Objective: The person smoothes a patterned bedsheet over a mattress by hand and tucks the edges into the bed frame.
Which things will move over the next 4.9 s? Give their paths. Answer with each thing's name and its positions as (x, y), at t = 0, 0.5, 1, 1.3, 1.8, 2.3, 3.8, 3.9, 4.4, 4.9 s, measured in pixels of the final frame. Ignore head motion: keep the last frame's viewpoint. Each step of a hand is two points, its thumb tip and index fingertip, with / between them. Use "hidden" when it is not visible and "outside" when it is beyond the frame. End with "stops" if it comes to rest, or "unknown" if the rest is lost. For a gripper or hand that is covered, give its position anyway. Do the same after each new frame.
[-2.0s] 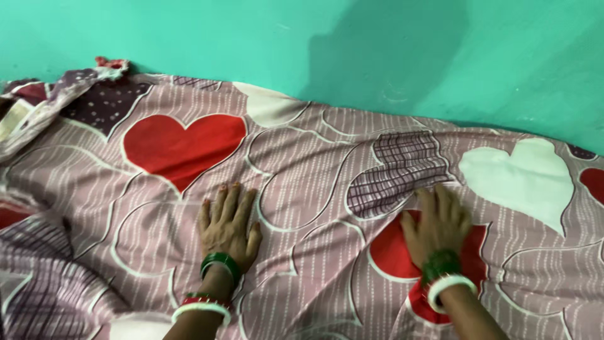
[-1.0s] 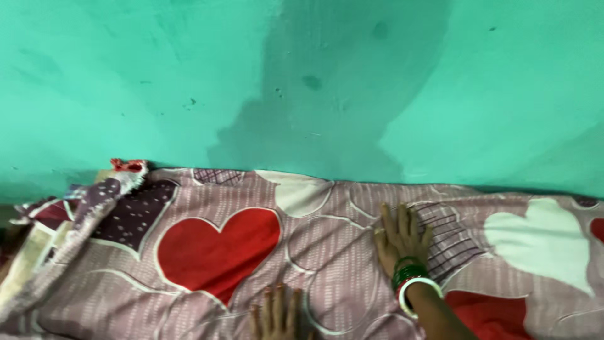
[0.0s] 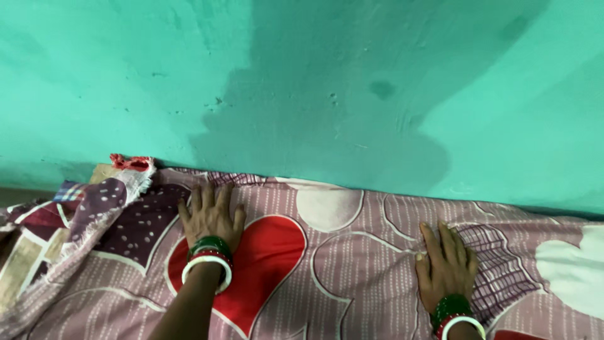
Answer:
pink heart-patterned bedsheet: (335, 274) (320, 258) (310, 259) (304, 263) (297, 292) (305, 319) (261, 288) (266, 287) (257, 291) (255, 290)
left hand: (240, 207)/(226, 181) (232, 212)/(214, 186) (231, 215)/(208, 189) (232, 210)/(209, 185) (140, 217)/(137, 207) (92, 231)/(96, 232) (97, 222)/(85, 221) (99, 222)/(87, 224) (67, 227)/(43, 239) (35, 215)/(49, 208)
right hand: (422, 256)/(427, 224) (415, 259)/(420, 230) (304, 210)/(317, 193) (298, 213)/(308, 194) (298, 217)/(311, 191) (343, 211)/(348, 216) (277, 214)/(288, 222) (277, 214)/(289, 220) (275, 215)/(287, 222) (274, 216)/(285, 224)

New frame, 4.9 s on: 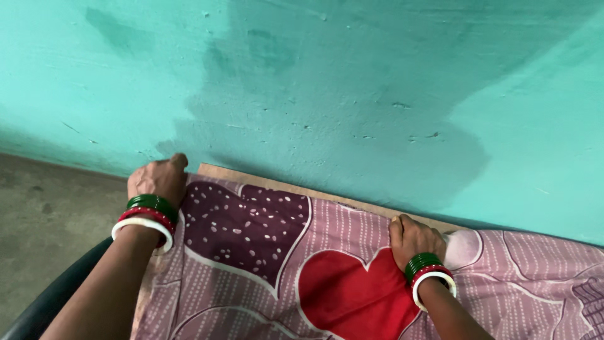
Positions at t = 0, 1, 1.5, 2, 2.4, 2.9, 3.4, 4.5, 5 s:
pink heart-patterned bedsheet: (387, 288) (393, 296) (399, 296) (404, 311) (367, 317) (353, 289) (362, 290) (363, 288) (370, 286)
left hand: (172, 170)/(179, 165) (279, 271)/(270, 222) (260, 258)/(263, 220) (260, 278)/(264, 237) (255, 270)/(253, 227) (226, 219)/(221, 188) (228, 206)/(219, 178) (216, 240)/(206, 197) (216, 237)/(207, 195)
right hand: (396, 218)/(399, 227) (392, 217)/(399, 213) (392, 211)/(400, 208) (333, 228)/(343, 201) (286, 234)/(294, 202) (287, 233)/(293, 201) (289, 235)/(297, 203) (286, 233)/(296, 200) (283, 233)/(296, 199)

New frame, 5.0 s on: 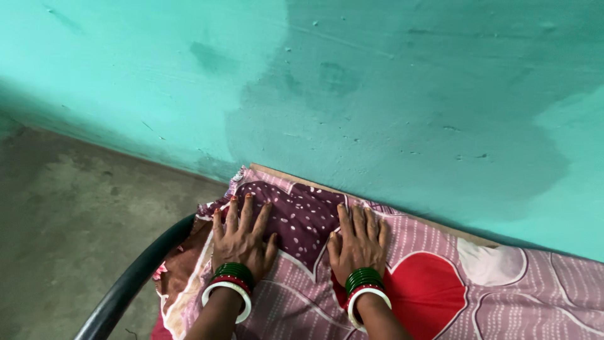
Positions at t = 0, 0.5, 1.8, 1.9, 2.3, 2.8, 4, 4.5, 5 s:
pink heart-patterned bedsheet: (420, 283) (422, 308) (414, 316) (413, 317) (409, 319) (407, 313) (421, 306) stops
left hand: (274, 236)/(265, 198) (272, 236)/(262, 201) (253, 249)/(238, 216) (246, 241)/(230, 211) (228, 228)/(210, 215) (224, 222)/(205, 228) (235, 184)/(228, 177) (287, 213)/(277, 184) (284, 213)/(268, 184)
right hand: (334, 234)/(344, 202) (335, 235)/(346, 203) (317, 258)/(330, 228) (317, 258)/(330, 227) (317, 257)/(331, 227) (317, 256)/(329, 226) (325, 255)/(337, 223) (325, 257)/(338, 225) (386, 213)/(387, 190)

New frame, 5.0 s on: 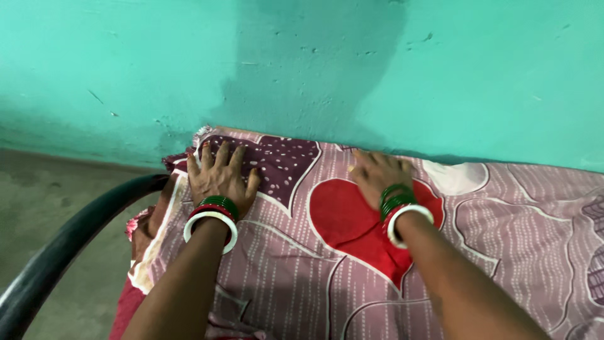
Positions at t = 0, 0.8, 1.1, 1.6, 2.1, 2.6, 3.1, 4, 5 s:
pink heart-patterned bedsheet: (396, 250) (389, 218) (383, 220) (377, 236) (391, 257) (392, 250) (394, 250) (406, 252) (437, 259)
left hand: (253, 172)/(236, 144) (254, 189)/(236, 155) (260, 189)/(245, 155) (257, 179)/(240, 146) (243, 158)/(236, 174) (238, 155)/(225, 174) (237, 162)/(226, 155) (320, 170)/(310, 168) (425, 194)/(415, 167)
right hand: (356, 167)/(357, 147) (362, 169)/(358, 175) (375, 159)/(375, 170) (356, 157)/(360, 162) (335, 174)/(346, 187) (340, 182)/(346, 193) (341, 181)/(344, 192) (428, 184)/(432, 183) (477, 180)/(479, 193)

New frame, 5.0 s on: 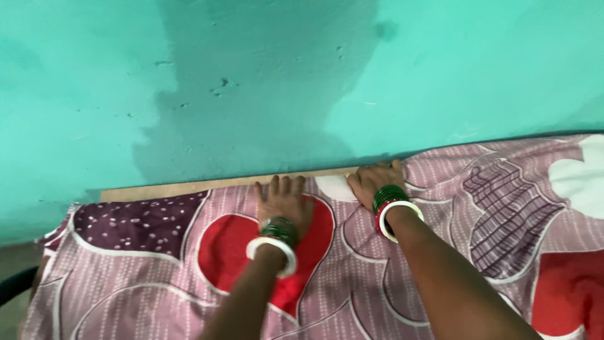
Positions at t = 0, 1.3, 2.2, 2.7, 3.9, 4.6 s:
pink heart-patterned bedsheet: (335, 260) (365, 245) (357, 254) (334, 252) (266, 298) (248, 308)
left hand: (309, 200)/(297, 176) (309, 194)/(296, 171) (304, 202)/(289, 179) (206, 192)/(201, 188) (44, 237)/(39, 240) (27, 230)/(30, 233)
right hand: (351, 174)/(363, 182) (392, 158)/(405, 161) (386, 197)/(395, 166) (384, 200)/(394, 171) (239, 206)/(241, 190) (246, 211)/(250, 207)

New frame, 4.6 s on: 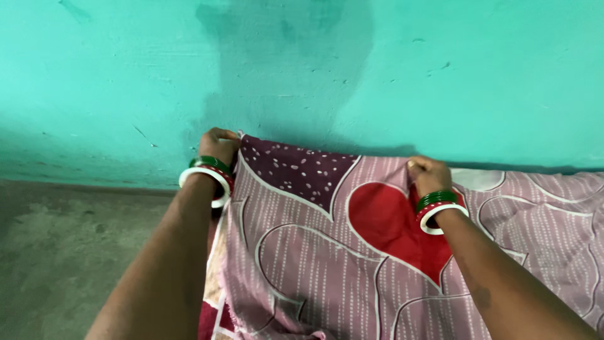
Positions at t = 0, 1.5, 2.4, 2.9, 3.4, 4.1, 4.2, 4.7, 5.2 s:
pink heart-patterned bedsheet: (411, 250) (404, 243) (426, 236) (441, 232) (427, 242) (471, 291) (471, 291) (487, 292) (489, 296)
left hand: (239, 135)/(235, 140) (280, 169)/(266, 145) (283, 182)/(268, 145) (293, 202)/(283, 170) (285, 193)/(278, 164) (280, 232)/(256, 226) (281, 238)/(254, 225) (304, 251)/(283, 265) (289, 240)/(286, 246)
right hand: (405, 167)/(405, 165) (411, 154)/(407, 149) (350, 172)/(368, 151) (348, 175)/(358, 153) (339, 176)/(353, 146) (331, 255)/(343, 212) (329, 265)/(342, 216) (326, 271)/(338, 222) (288, 331)/(309, 310)

